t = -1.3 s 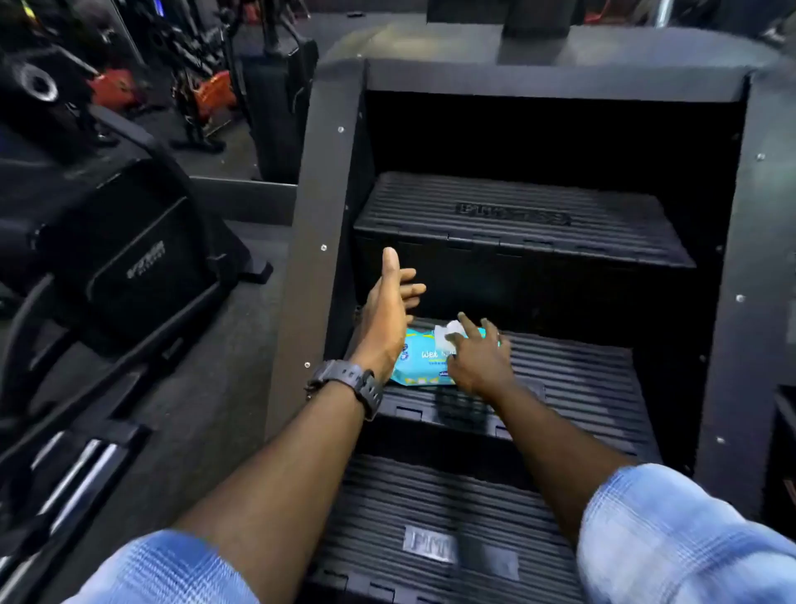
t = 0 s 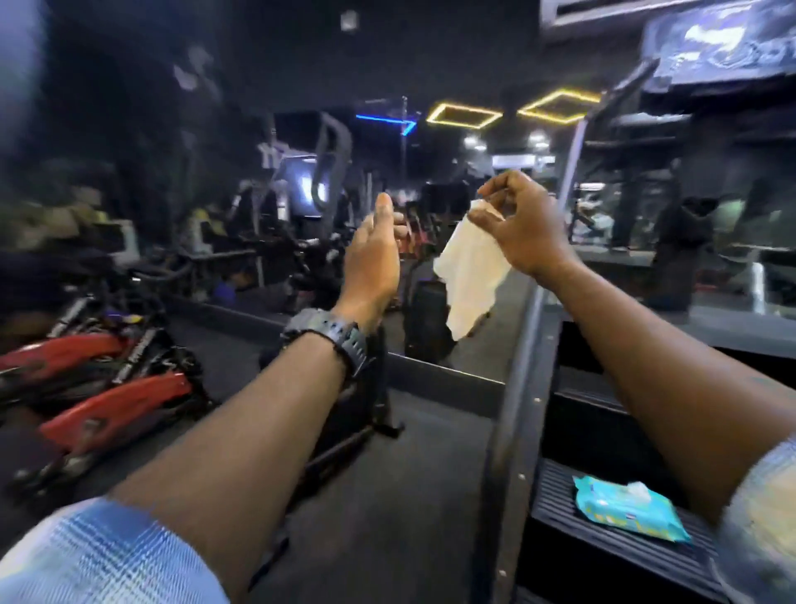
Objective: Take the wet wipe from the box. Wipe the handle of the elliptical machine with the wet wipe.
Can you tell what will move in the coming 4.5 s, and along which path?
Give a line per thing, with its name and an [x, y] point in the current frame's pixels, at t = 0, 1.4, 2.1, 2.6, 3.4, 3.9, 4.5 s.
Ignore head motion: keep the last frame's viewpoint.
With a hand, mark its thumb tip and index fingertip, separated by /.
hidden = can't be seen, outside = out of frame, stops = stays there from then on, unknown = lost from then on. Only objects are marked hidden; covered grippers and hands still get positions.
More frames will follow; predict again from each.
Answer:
white wet wipe: [473, 270] [319, 205] [324, 175] [313, 187] [313, 172] [315, 180] [320, 198]
left hand: [386, 196]/[413, 226] [289, 180]/[303, 189] [283, 165]/[306, 176] [284, 166]/[308, 176] [276, 151]/[303, 156] [279, 157]/[310, 165] [281, 162]/[308, 166]
right hand: [472, 212]/[483, 196] [321, 189]/[318, 182] [304, 177]/[319, 159] [307, 208]/[305, 188] [303, 186]/[304, 183] [306, 192]/[303, 181] [311, 205]/[318, 187]

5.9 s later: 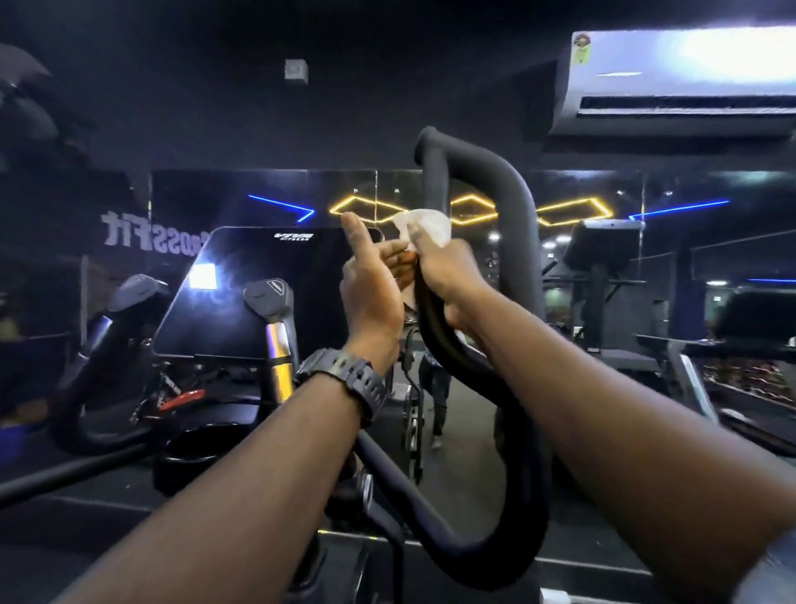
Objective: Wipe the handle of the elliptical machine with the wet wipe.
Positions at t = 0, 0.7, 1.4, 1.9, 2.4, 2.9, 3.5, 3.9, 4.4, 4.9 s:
white wet wipe: [424, 229] [423, 303] [410, 197] [409, 166] [436, 112] [436, 129] [435, 149] [414, 136] [438, 124] [482, 140]
left hand: [347, 219]/[413, 247] [353, 215]/[416, 266] [352, 189]/[426, 236] [352, 150]/[435, 188] [364, 108]/[440, 144] [360, 107]/[437, 154] [358, 90]/[433, 144] [362, 103]/[430, 148] [378, 113]/[425, 147] [441, 187]/[428, 171]
right hand: [410, 221]/[406, 252] [422, 323]/[449, 306] [411, 219]/[429, 159] [405, 171]/[403, 126] [427, 102]/[447, 103] [388, 128]/[419, 156] [414, 143]/[433, 157] [414, 115]/[429, 140] [438, 123]/[450, 149] [479, 139]/[493, 162]

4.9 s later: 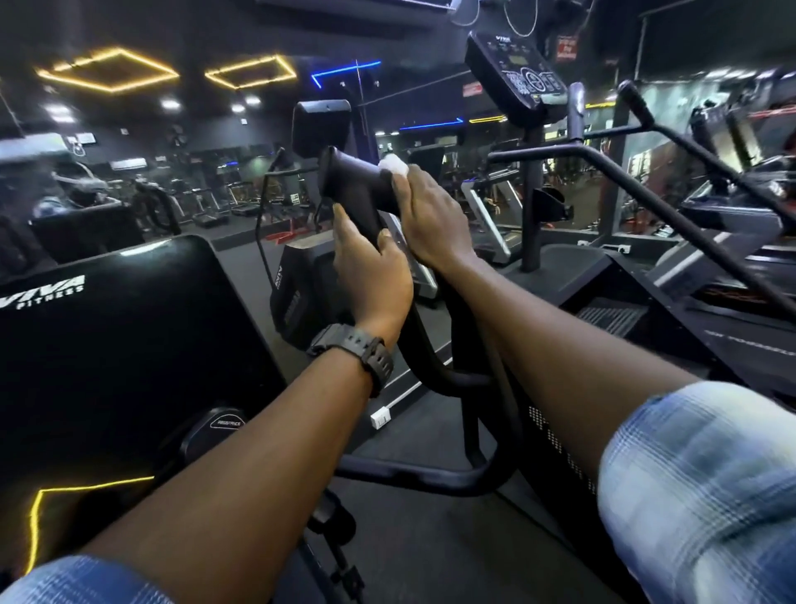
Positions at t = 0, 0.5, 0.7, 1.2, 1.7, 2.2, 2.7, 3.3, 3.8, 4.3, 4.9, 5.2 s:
white wet wipe: [393, 166] [385, 171] [450, 254] [480, 332] [493, 363] [375, 218] [391, 282] [384, 222] [468, 372] [402, 224] [426, 256] [468, 329]
left hand: [381, 233]/[336, 201] [380, 238]/[343, 198] [387, 241]/[347, 199] [406, 234]/[409, 187] [427, 190]/[408, 177] [406, 162]/[394, 172] [412, 155]/[404, 171] [421, 153]/[403, 169] [430, 170]/[410, 170] [430, 115]/[410, 168] [434, 130]/[415, 171] [437, 137]/[410, 166]
right hand: [403, 175]/[400, 184] [396, 209]/[399, 173] [443, 268]/[463, 254] [484, 315]/[472, 342] [496, 340]/[476, 374] [378, 236]/[393, 197] [385, 227]/[357, 273] [373, 207]/[359, 229] [486, 374]/[475, 356] [406, 225]/[414, 239] [440, 249]/[427, 244] [489, 349]/[475, 330]

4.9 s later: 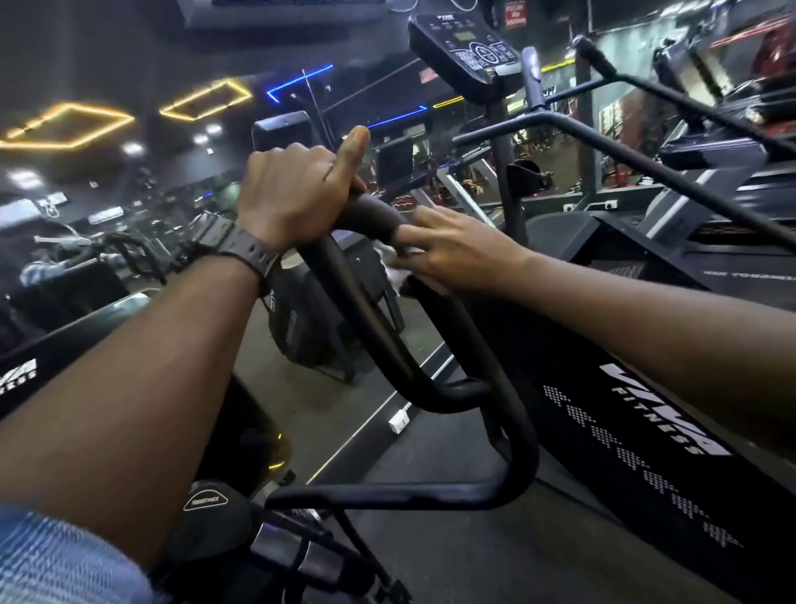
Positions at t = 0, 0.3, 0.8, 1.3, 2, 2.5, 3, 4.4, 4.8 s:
white wet wipe: [394, 268] [455, 336] [493, 384] [500, 370] [438, 257] [374, 187] [407, 299] [507, 439] [505, 460]
left hand: [367, 133]/[362, 180] [373, 139]/[356, 175] [393, 226]/[381, 233] [453, 404]/[441, 395] [447, 404]/[445, 391] [419, 343]/[402, 344] [422, 353]/[415, 347] [449, 437]/[462, 408] [436, 435]/[446, 405]
right hand: [407, 258]/[392, 255] [482, 353]/[463, 337] [520, 398]/[503, 381] [506, 366]/[501, 346] [442, 286]/[422, 318] [384, 181]/[369, 230] [426, 221]/[398, 269] [536, 459]/[515, 433] [529, 460]/[515, 451]

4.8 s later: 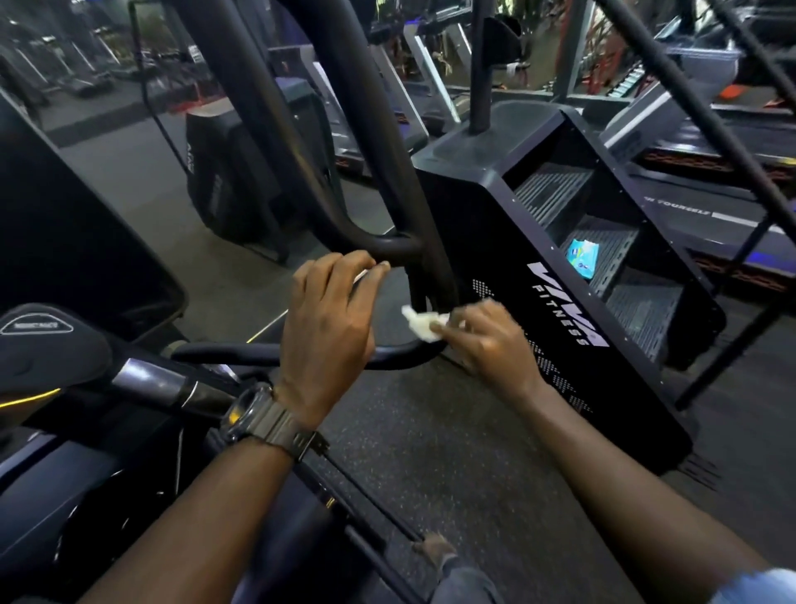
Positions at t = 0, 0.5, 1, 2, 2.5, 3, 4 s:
white wet wipe: [424, 324] [422, 278] [411, 342] [458, 244] [404, 336] [400, 348] [394, 335]
left hand: [355, 288]/[369, 257] [350, 249]/[316, 235] [368, 243]/[355, 232] [359, 251]/[360, 240] [359, 254]/[363, 245] [395, 251]/[409, 246] [357, 339]/[376, 333]
right hand: [447, 325]/[435, 316] [440, 276]/[430, 276] [426, 355]/[422, 347] [442, 252]/[429, 252] [432, 311]/[412, 333] [444, 336]/[392, 339] [408, 391]/[402, 337]

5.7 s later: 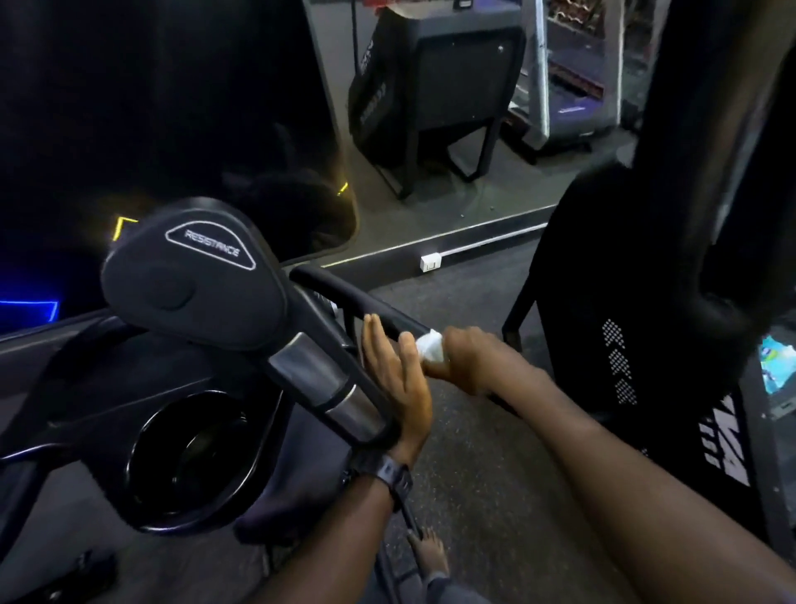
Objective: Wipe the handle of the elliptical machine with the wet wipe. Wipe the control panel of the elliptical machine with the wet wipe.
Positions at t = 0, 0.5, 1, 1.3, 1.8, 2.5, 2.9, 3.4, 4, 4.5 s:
white wet wipe: [429, 346] [450, 359] [473, 374] [585, 429] [648, 405] [781, 347] [704, 274] [663, 263] [139, 273] [300, 341]

